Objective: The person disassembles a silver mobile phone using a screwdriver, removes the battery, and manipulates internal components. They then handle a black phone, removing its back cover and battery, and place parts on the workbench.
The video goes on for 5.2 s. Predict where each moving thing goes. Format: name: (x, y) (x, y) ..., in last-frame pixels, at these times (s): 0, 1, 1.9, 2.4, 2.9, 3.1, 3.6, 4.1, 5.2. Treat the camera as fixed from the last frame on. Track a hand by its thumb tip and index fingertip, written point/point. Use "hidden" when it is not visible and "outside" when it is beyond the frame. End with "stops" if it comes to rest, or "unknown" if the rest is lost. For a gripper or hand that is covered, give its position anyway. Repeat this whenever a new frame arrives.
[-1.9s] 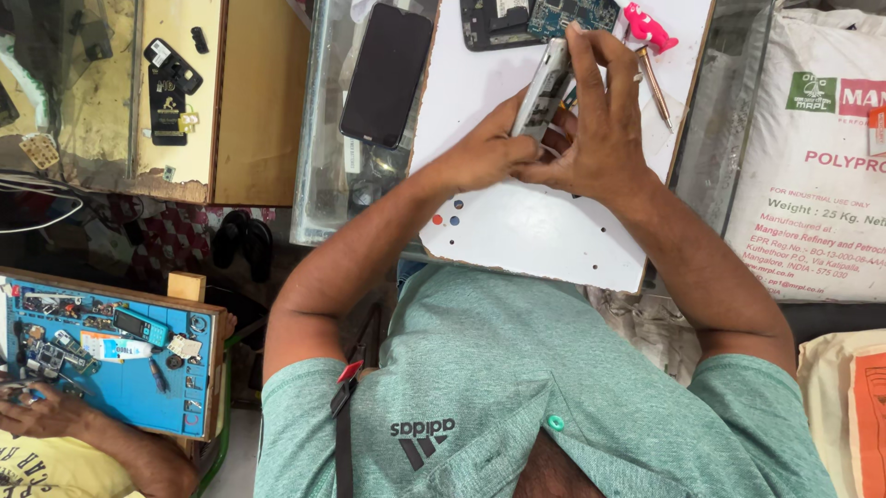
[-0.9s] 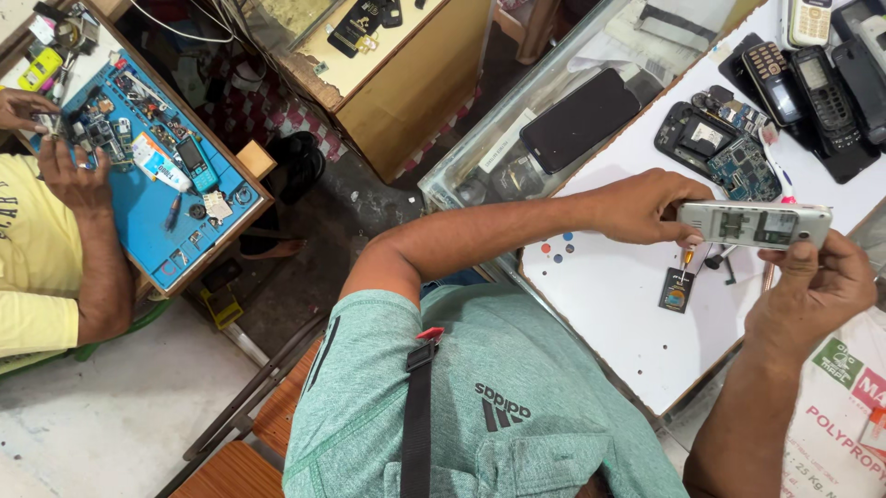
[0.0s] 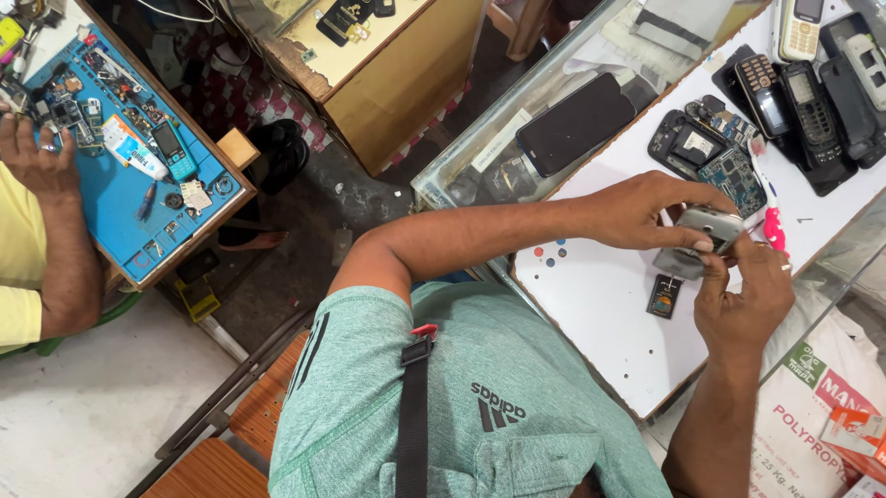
silver mobile phone: (699, 241) (725, 219) (718, 220) (720, 217) (712, 222) (708, 224) (676, 217) (746, 207) (709, 253)
left hand: (709, 248)/(738, 212) (708, 209)/(733, 195) (703, 203)/(727, 191) (702, 199)/(728, 188) (705, 205)/(726, 194) (706, 210)/(725, 199) (703, 225)/(717, 211) (704, 244)/(722, 219) (680, 253)/(689, 238)
right hand: (706, 247)/(734, 239) (751, 262)/(760, 255) (708, 260)/(731, 256) (714, 252)/(721, 259) (731, 260)/(746, 255) (731, 256)/(740, 253) (677, 251)/(684, 244) (727, 243)/(719, 241) (757, 265)/(765, 255)

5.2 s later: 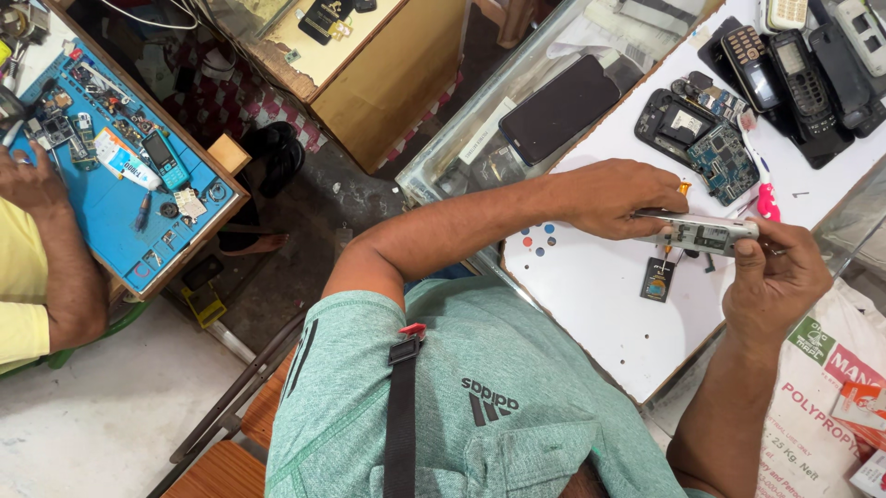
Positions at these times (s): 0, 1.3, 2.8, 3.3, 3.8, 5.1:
silver mobile phone: (695, 232) (580, 213) (570, 230) (567, 232) (584, 252) (585, 256)
orange precision screwdriver: (676, 210) (700, 200) (661, 249) (652, 250) (647, 236) (655, 210)
left hand: (664, 235)/(674, 219) (559, 233)/(573, 188) (548, 251)/(558, 202) (547, 256)/(556, 207) (559, 272)/(585, 226) (561, 273)/(580, 226)
right hand: (744, 242)/(752, 231) (670, 220)/(690, 217) (649, 252)/(654, 246) (645, 250)/(653, 244) (628, 236)/(640, 227) (640, 224)/(644, 217)

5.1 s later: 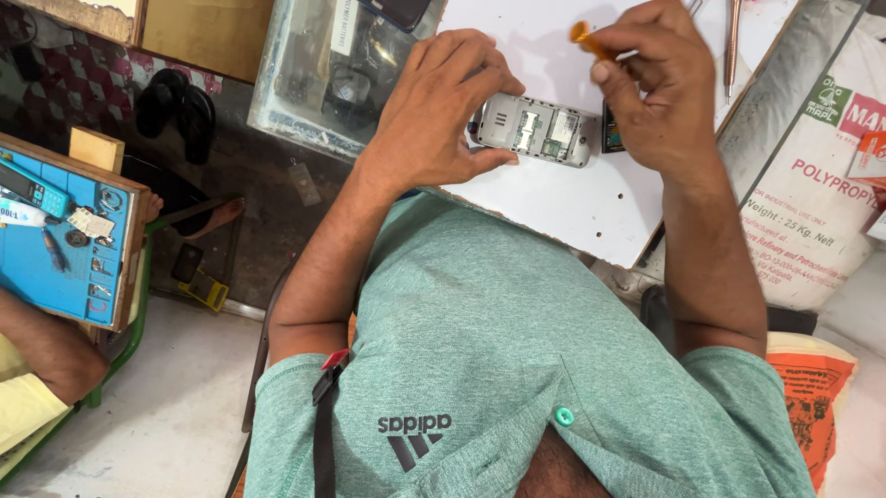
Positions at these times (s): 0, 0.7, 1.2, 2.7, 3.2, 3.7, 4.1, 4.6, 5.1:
orange precision screwdriver: (598, 47) (580, 96) (579, 96) (566, 85) (573, 70) (566, 78) (565, 75) (572, 77) (577, 73)
right hand: (594, 59)/(597, 46) (556, 123)/(603, 85) (556, 118)/(599, 84) (537, 121)/(592, 75) (535, 108)/(596, 34) (534, 106)/(587, 58) (538, 98)/(588, 54) (536, 116)/(590, 65) (558, 99)/(610, 54)

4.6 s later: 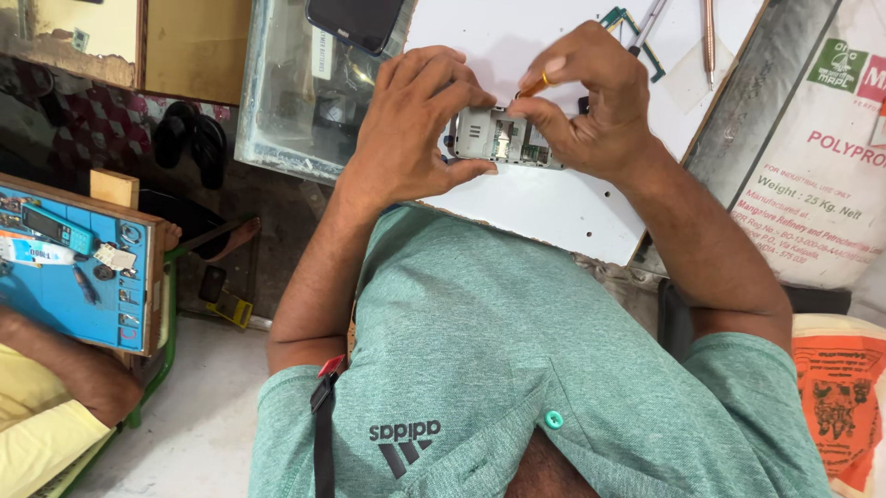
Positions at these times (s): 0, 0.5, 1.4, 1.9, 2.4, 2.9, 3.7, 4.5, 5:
silver mobile phone: (508, 138) (507, 137) (509, 136) (508, 133) (505, 133) (505, 130) (520, 122) stops
orange precision screwdriver: (533, 86) (538, 81) (529, 89) (532, 88) (535, 87) (527, 116) (546, 185) (560, 176) (533, 194)
left hand: (490, 174)/(485, 106) (491, 172)/(485, 103) (493, 170)/(483, 102) (491, 169)/(485, 103) (491, 167)/(485, 100) (495, 168)/(488, 96) (500, 165)/(510, 86) (506, 173)/(501, 89) (503, 176)/(504, 93)
right hand: (505, 125)/(546, 73) (525, 107)/(564, 61) (517, 107)/(546, 74) (512, 119)/(546, 80) (521, 107)/(558, 73) (506, 124)/(527, 96) (526, 145)/(515, 135) (530, 146)/(523, 141) (515, 155)/(514, 147)

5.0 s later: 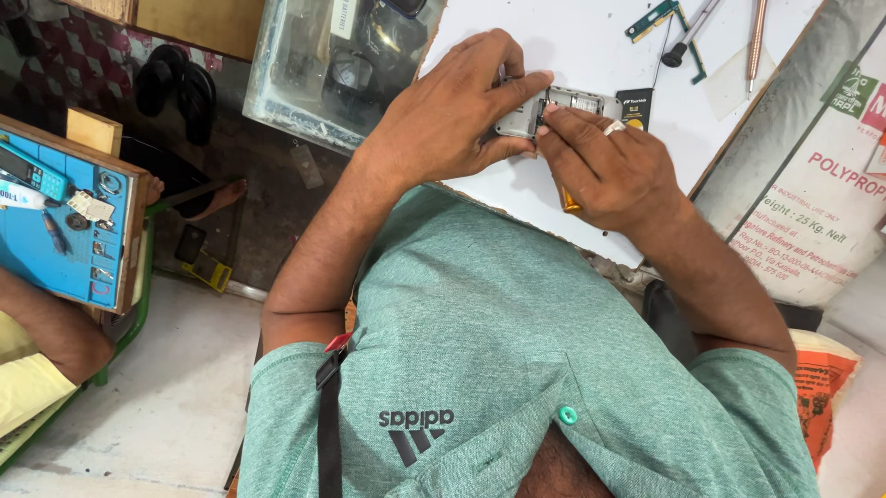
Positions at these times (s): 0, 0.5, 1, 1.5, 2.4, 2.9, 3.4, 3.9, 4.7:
orange precision screwdriver: (563, 184) (572, 186) (616, 131) (611, 124) (667, 67) (663, 86) (651, 98) (646, 104) (653, 93)
left hand: (535, 162)/(546, 75) (528, 165)/(546, 72) (528, 166)/(542, 71) (524, 161)/(545, 71) (544, 130)/(557, 79) (560, 115)/(553, 100) (557, 112)/(551, 100) (560, 109)/(554, 97) (565, 115)/(564, 104)
right hand: (548, 141)/(549, 133) (552, 137)/(549, 127) (578, 117)/(605, 98) (567, 118)/(594, 103) (639, 74)/(662, 57) (629, 93)/(656, 67) (606, 107)/(638, 78) (599, 116)/(628, 82) (610, 95)/(667, 62)

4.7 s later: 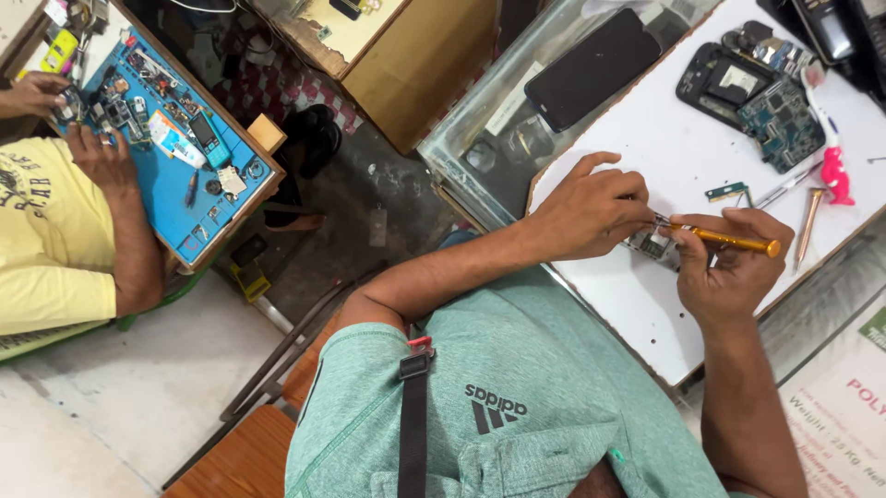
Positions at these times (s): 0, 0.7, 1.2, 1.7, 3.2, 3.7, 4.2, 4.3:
silver mobile phone: (642, 238) (651, 229) (623, 227) (625, 232) (621, 232) (622, 231) (619, 231) (614, 231)
orange precision screwdriver: (717, 237) (727, 224) (755, 209) (752, 242) (741, 244) (719, 224) (719, 220) (704, 228)
left hand: (647, 230)/(648, 222) (651, 237)/(661, 219) (600, 252)/(633, 205) (599, 256)/(634, 212) stops
right hand: (682, 229)/(731, 218) (683, 221)/(778, 215) (705, 213)/(807, 199) (704, 244)/(808, 248) (693, 249)/(794, 252) (677, 241)/(758, 219) (671, 236)/(752, 216) (671, 231)/(740, 215)

